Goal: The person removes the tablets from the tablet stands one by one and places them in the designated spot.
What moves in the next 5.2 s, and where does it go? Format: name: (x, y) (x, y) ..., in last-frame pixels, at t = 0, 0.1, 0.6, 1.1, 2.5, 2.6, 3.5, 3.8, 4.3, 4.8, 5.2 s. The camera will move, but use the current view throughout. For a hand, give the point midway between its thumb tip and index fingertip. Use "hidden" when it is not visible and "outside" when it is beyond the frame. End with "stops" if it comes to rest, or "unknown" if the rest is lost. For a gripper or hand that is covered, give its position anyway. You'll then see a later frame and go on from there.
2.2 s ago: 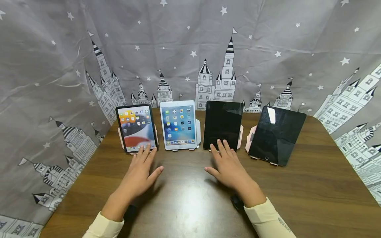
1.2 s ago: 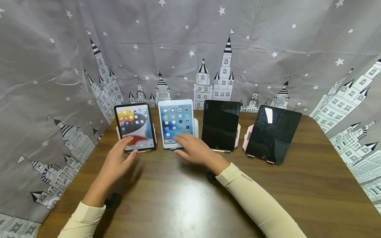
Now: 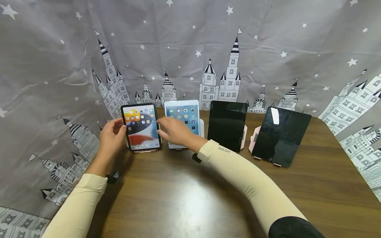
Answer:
black-framed tablet with red and blue wallpaper: (141, 127) (141, 127) (141, 127) (141, 127) (140, 128) (140, 129) (143, 131) (142, 134) (140, 142) (138, 154) (137, 164)
left hand: (122, 122) (122, 121) (119, 117) (120, 114) (118, 114) (119, 114) (121, 111) (121, 114) (122, 121) (123, 131) (124, 141)
right hand: (157, 127) (156, 124) (153, 118) (154, 112) (154, 114) (155, 114) (160, 116) (160, 119) (159, 127) (159, 138) (158, 147)

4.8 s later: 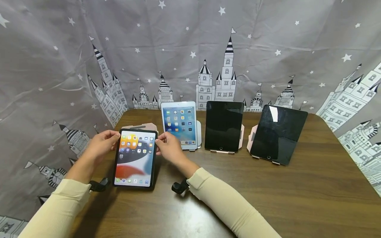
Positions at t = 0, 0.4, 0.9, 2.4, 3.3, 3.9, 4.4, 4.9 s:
black-framed tablet with red and blue wallpaper: (135, 158) (134, 168) (133, 176) (129, 188) (130, 189) stops
left hand: (119, 135) (121, 145) (119, 153) (119, 169) (120, 169) (120, 168) (123, 162) (145, 140)
right hand: (156, 141) (155, 150) (153, 157) (152, 171) (152, 171) (152, 172) (156, 163) (182, 141)

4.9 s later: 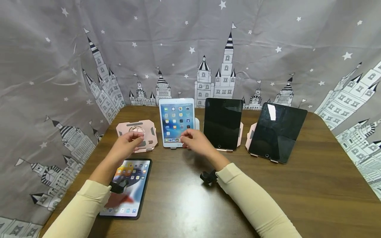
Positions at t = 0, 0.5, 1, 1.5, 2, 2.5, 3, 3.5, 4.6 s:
white tablet with blue wallpaper: (177, 122) (177, 122) (177, 122) (178, 123) (178, 123) (176, 125) (175, 132) (171, 142) (166, 167)
left hand: (143, 138) (152, 117) (154, 106) (159, 106) (159, 107) (157, 108) (155, 114) (152, 122) (150, 145)
right hand: (180, 139) (193, 114) (196, 105) (195, 104) (195, 106) (194, 108) (193, 114) (190, 124) (185, 147)

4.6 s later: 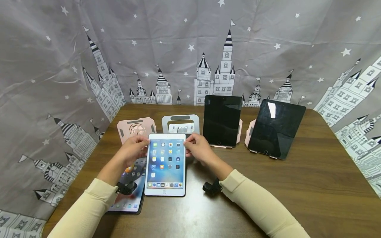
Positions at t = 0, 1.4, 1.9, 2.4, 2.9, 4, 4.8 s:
white tablet with blue wallpaper: (166, 164) (164, 181) (163, 183) stops
left hand: (150, 142) (149, 160) (150, 162) (149, 162) (150, 162) (153, 162) (183, 123)
right hand: (185, 144) (183, 161) (184, 164) (184, 164) (185, 165) (188, 163) (234, 124)

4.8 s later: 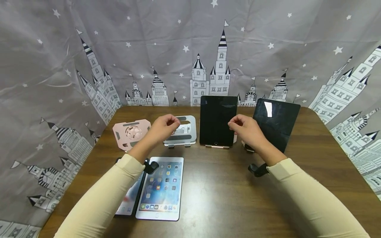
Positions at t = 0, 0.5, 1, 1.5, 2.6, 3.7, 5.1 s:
black tablet with screen off: (218, 121) (218, 121) (218, 121) (218, 121) (218, 122) (219, 125) (211, 144)
left hand: (179, 124) (191, 105) (199, 102) (201, 103) (202, 105) (202, 108) (192, 127)
right hand: (230, 124) (243, 112) (240, 105) (238, 103) (239, 107) (243, 109) (233, 128)

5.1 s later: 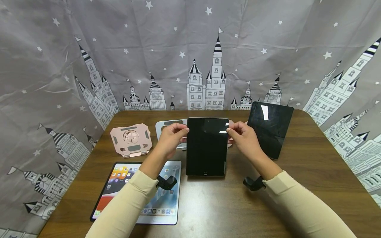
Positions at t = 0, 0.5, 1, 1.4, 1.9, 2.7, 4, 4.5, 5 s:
black tablet with screen off: (207, 147) (205, 156) (202, 165) (201, 169) (200, 175) (200, 183) (200, 188) stops
left hand: (189, 129) (186, 137) (184, 144) (182, 149) (182, 153) (181, 161) (180, 168) stops
right hand: (229, 131) (225, 137) (223, 144) (221, 149) (221, 156) (219, 162) (217, 167) stops

